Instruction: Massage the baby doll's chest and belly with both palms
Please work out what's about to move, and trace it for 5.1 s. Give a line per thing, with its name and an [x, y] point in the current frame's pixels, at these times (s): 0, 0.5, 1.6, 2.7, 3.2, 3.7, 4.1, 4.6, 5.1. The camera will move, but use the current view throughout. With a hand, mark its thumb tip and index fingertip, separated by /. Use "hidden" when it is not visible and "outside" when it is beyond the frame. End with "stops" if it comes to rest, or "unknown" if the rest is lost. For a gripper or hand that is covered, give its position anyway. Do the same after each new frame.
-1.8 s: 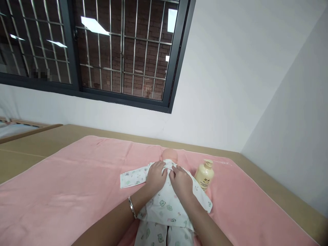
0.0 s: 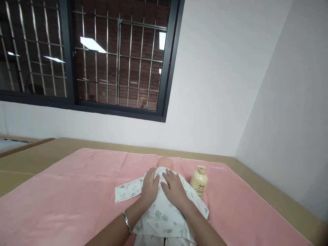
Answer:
left hand: [157, 174]/[157, 168] [158, 176]/[159, 172] [186, 164]/[196, 167] unknown
right hand: [164, 181]/[162, 172] [176, 175]/[173, 175] [201, 171]/[196, 167] [174, 187]/[174, 159] [171, 216]/[170, 174] [194, 184]/[191, 162] [175, 176]/[177, 170] [167, 179]/[167, 171] [162, 184]/[163, 173]

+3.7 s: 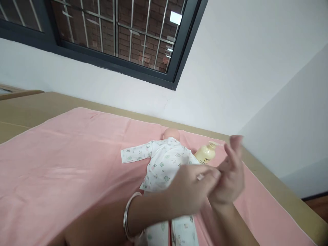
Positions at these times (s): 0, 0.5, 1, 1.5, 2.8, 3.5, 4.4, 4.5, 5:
left hand: [216, 168]/[227, 177] [165, 145]/[162, 139] [170, 146]/[172, 144] [162, 141]/[166, 141] [159, 140]/[165, 142] [159, 141]/[165, 142] [161, 142]/[166, 143] stops
right hand: [227, 165]/[227, 140] [182, 147]/[184, 143] [175, 150]/[175, 142] [170, 154]/[171, 144] [165, 163]/[165, 149] [167, 170]/[170, 156] [175, 153]/[178, 144] [170, 154]/[171, 143] [173, 152]/[173, 144]

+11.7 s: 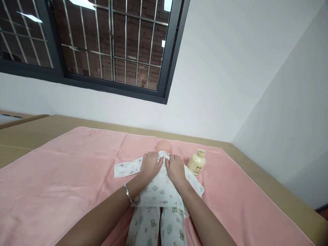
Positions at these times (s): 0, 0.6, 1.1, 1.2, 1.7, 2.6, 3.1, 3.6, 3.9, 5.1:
left hand: [161, 157]/[158, 159] [162, 157]/[158, 158] [161, 157]/[158, 158] [161, 157]/[158, 158] [162, 157]/[159, 157] [161, 156]/[158, 158] [159, 156]/[157, 158] [160, 157]/[159, 158] [161, 158]/[161, 159] [160, 157]/[160, 151]

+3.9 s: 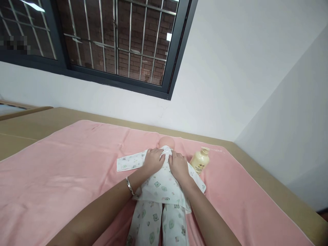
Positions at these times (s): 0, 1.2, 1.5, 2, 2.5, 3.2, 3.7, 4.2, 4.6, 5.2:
left hand: [163, 154]/[163, 155] [163, 153]/[163, 148] [162, 153]/[163, 151] [162, 153]/[164, 151] [164, 154]/[165, 149] [163, 153]/[165, 151] [160, 153]/[161, 148] [163, 153]/[161, 148] [165, 153]/[161, 151] [164, 153]/[162, 147]

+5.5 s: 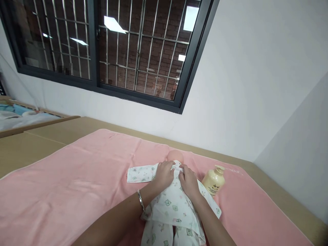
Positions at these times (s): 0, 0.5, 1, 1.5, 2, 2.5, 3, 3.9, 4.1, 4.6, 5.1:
right hand: [182, 171]/[180, 167] [181, 170]/[181, 173] [183, 170]/[183, 175] [182, 170]/[183, 177] [182, 170]/[181, 175] [183, 170]/[183, 175] [184, 171]/[187, 176] [182, 170]/[181, 172] [182, 170]/[180, 173] [182, 171]/[181, 173] [184, 171]/[183, 175]

